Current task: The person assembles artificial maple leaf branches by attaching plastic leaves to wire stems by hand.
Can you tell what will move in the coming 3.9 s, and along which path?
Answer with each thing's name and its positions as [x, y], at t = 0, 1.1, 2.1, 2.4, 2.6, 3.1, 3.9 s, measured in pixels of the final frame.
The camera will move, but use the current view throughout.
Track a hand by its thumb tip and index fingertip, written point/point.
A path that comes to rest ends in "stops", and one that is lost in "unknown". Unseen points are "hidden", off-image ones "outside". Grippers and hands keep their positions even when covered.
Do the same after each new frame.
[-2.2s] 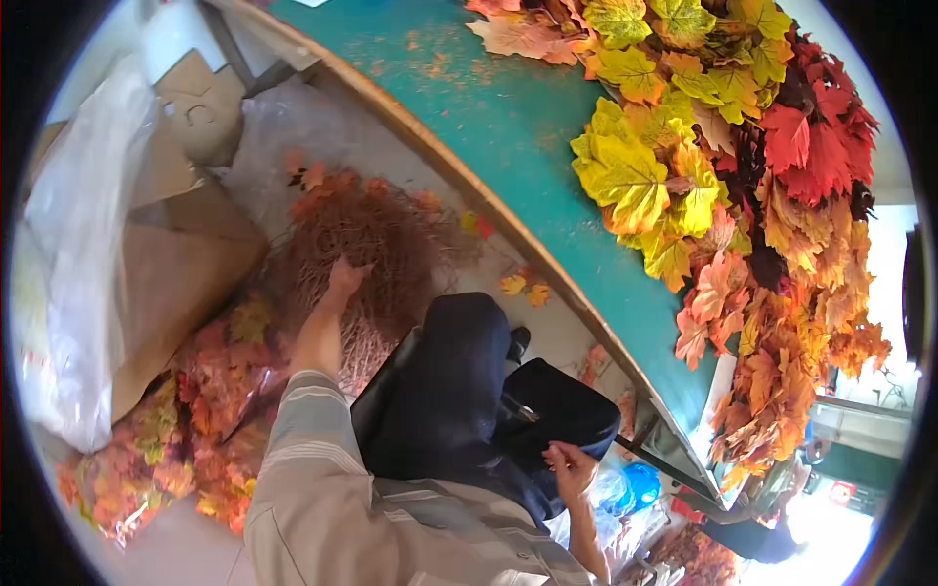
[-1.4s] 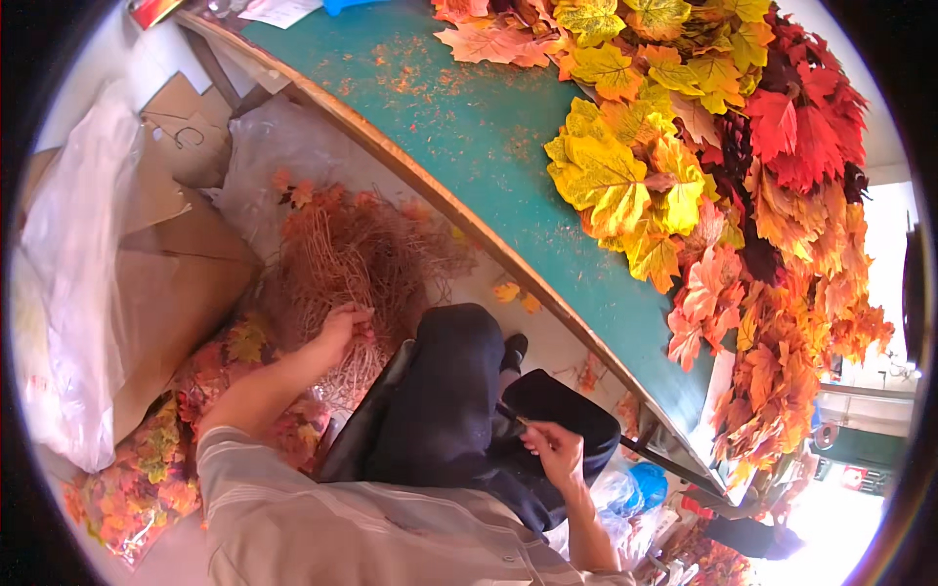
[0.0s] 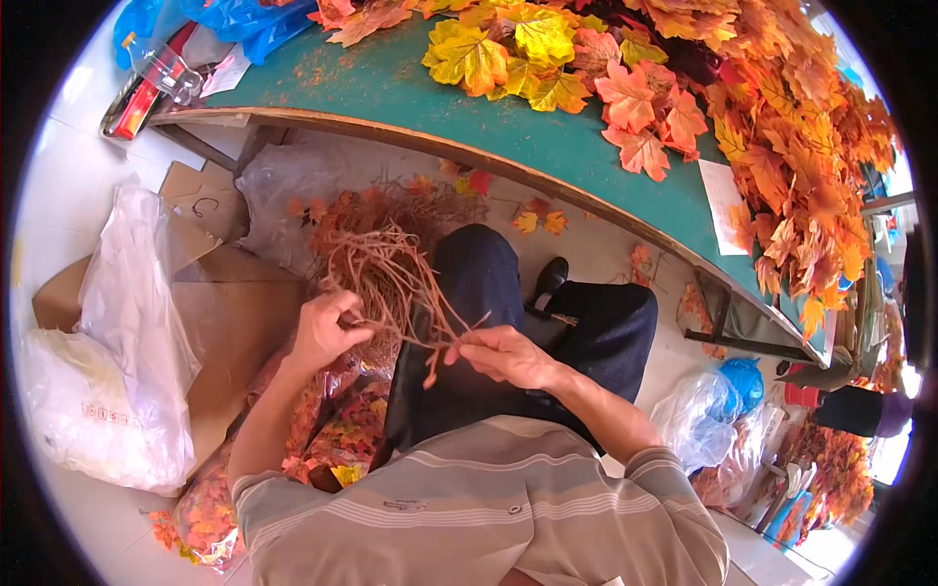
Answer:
small bunch of brown wire stems: [393, 286] [434, 238] [477, 302] [252, 257] [302, 257] [216, 299] [98, 312]
left hand: [371, 325]/[357, 310] [457, 300]/[472, 283] [262, 233]/[272, 255] [233, 229]/[248, 250] [279, 229]/[301, 253] [187, 292]/[214, 301] [103, 305]/[115, 303]
right hand: [465, 348]/[455, 361] [541, 344]/[547, 284] [659, 362]/[649, 391] [697, 343]/[685, 365] [616, 360]/[606, 375] [406, 430]/[403, 415] [458, 388]/[453, 378]

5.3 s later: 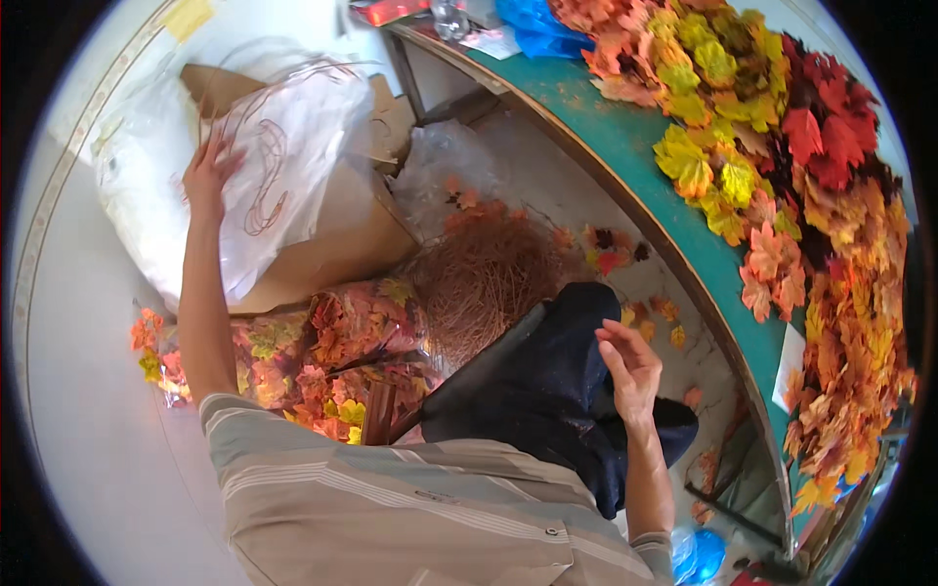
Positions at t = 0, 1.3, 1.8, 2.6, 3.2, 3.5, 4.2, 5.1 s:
small bunch of brown wire stems: [267, 154] [273, 180] stops
bunch of looped brown wire stems: hidden hidden [475, 202] [509, 230] [637, 351] [606, 348] [596, 274] [583, 321]
left hand: [210, 150]/[216, 141] [477, 292]/[463, 272] [472, 226]/[473, 229] [405, 180]/[419, 180] [436, 211]/[444, 222] [493, 277]/[492, 266] [576, 333]/[575, 340] [479, 240]/[480, 247]
right hand: [602, 343]/[607, 322] [616, 394]/[610, 395] [596, 367]/[592, 364] [583, 303]/[598, 304] [661, 385]/[675, 385] [637, 388]/[652, 386] [593, 383]/[590, 350] [676, 363]/[666, 396]

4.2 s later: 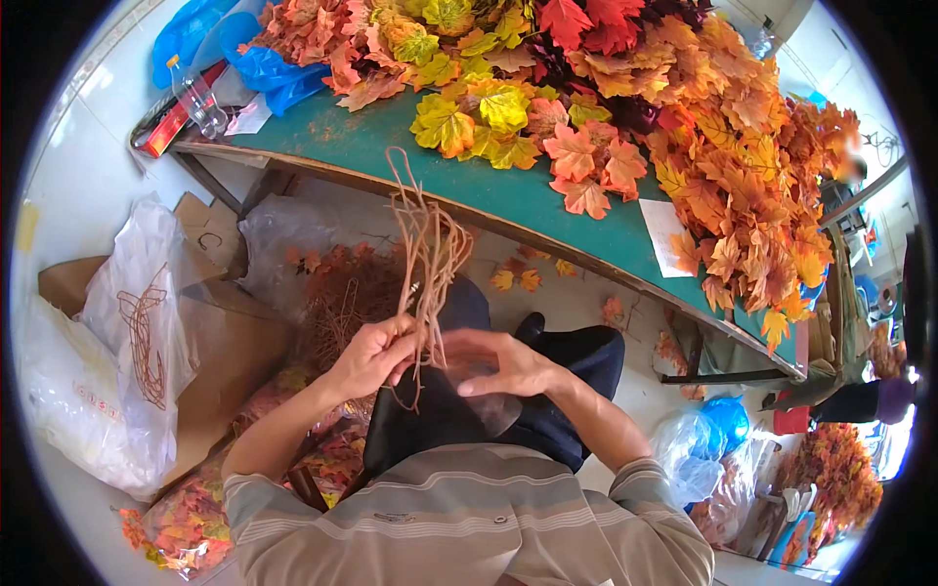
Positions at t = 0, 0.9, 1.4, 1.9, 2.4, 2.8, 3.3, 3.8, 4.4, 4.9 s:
bunch of looped brown wire stems: [427, 271] [440, 318] [624, 329] [388, 310] hidden [144, 344] [134, 352] stops
tangled bunch of brown wire stems: hidden hidden hidden hidden hidden hidden hidden hidden [309, 297] [393, 319]
left hand: [418, 340]/[423, 346] [300, 308]/[304, 314] [221, 285]/[228, 295] [397, 336]/[399, 338] unknown
right hand: [453, 376]/[438, 348] [534, 310]/[541, 345] [648, 325]/[656, 353] [405, 387]/[399, 358] [432, 380]/[424, 356] [453, 394]/[450, 378] [439, 388]/[436, 374] [445, 385]/[444, 372] [445, 371]/[442, 359] [392, 344]/[379, 341]

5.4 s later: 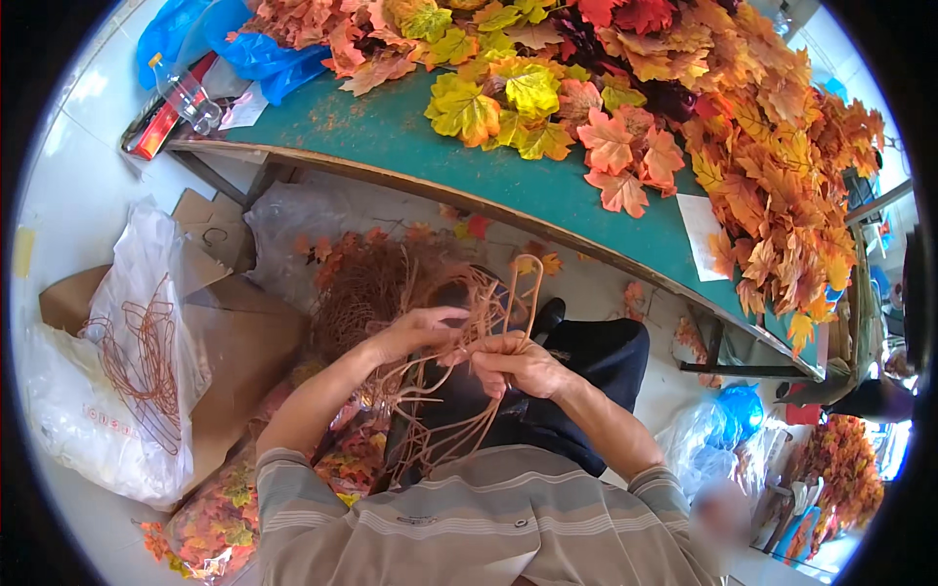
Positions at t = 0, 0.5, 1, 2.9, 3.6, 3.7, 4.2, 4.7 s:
tangled bunch of brown wire stems: [447, 359] [426, 338] [442, 350] [470, 313] [470, 361] [469, 339] [473, 369] [404, 327]
left hand: [449, 327]/[461, 311] [311, 254]/[315, 268] [235, 258]/[241, 269] [419, 340]/[406, 314] [260, 312]/[258, 311] [269, 314]/[267, 309] [276, 317]/[273, 319] [368, 316]/[353, 303]
right hand: [476, 354]/[452, 355] [543, 352]/[530, 369] [669, 359]/[662, 376] [489, 298]/[483, 305] [677, 314]/[672, 334] [639, 312]/[632, 332] [722, 344]/[714, 354] [415, 319]/[415, 302]

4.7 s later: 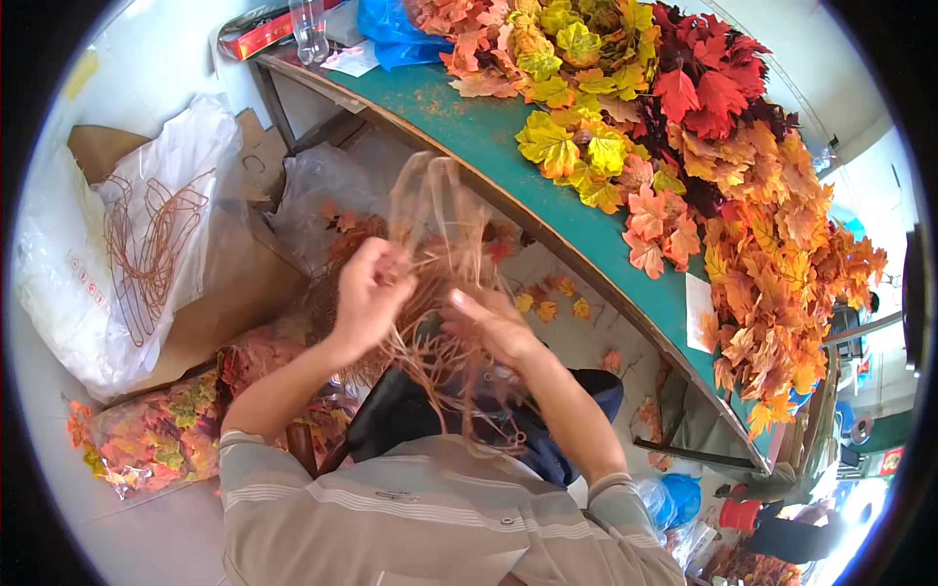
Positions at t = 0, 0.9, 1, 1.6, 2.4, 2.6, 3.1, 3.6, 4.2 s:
tangled bunch of brown wire stems: [440, 300] [591, 309] [583, 307] [367, 256] [150, 206] [146, 215] stops
left hand: [413, 279]/[405, 263] [373, 278]/[378, 264] [377, 282]/[382, 268] [348, 290]/[346, 267] [167, 215]/[159, 205] [199, 173]/[190, 163] [375, 301]/[356, 291] [373, 316]/[368, 318] [263, 138]/[270, 153]
right hand: [456, 296]/[450, 285] [615, 302]/[596, 279] [611, 302]/[596, 280] [483, 276]/[466, 267] [489, 332]/[479, 331] [484, 328]/[474, 329] [513, 353]/[503, 353] [517, 365]/[507, 366] [439, 311]/[452, 270]

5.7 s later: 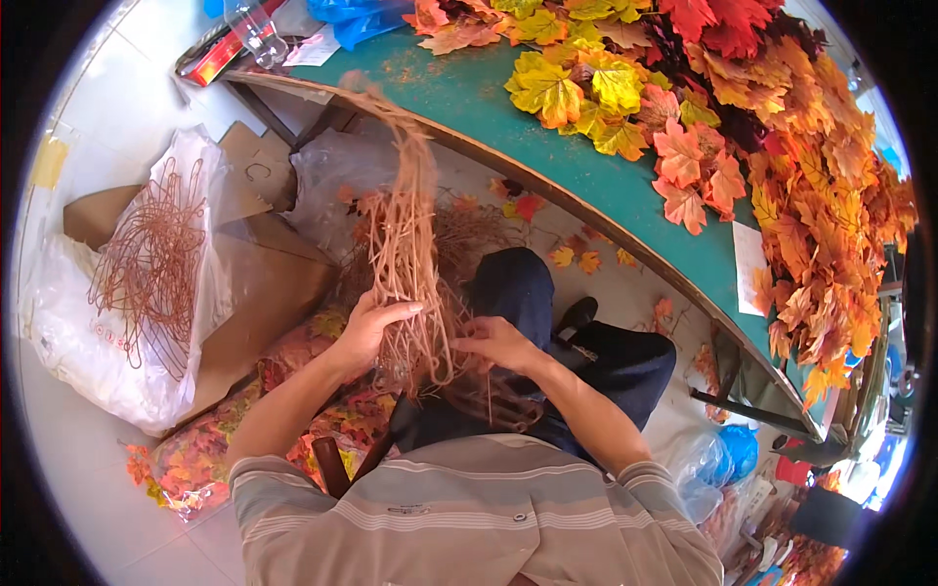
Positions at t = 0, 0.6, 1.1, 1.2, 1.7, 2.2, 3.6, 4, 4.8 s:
thick bundle of brown wire stems: [407, 271] [54, 216] [173, 247] [181, 240] [166, 261] stops
loose bunch of brown wire stems: [484, 388] [521, 342] [516, 348] [519, 347] [499, 331] [491, 267] [594, 298] [618, 321] [678, 366]
left hand: [406, 298]/[414, 287] [49, 196]/[55, 184] [180, 279]/[176, 277] [184, 273]/[180, 275] [170, 263]/[160, 249] [441, 259]/[458, 269] [562, 301]/[573, 302] [606, 306]/[607, 320] [634, 369]/[616, 374]
right hand: [460, 331]/[466, 329] [534, 331]/[523, 334] [535, 348]/[523, 348] [534, 346]/[523, 345] [521, 342]/[510, 338] [539, 328]/[521, 317] [609, 328]/[599, 319] [640, 361]/[648, 315] [703, 396]/[684, 408]

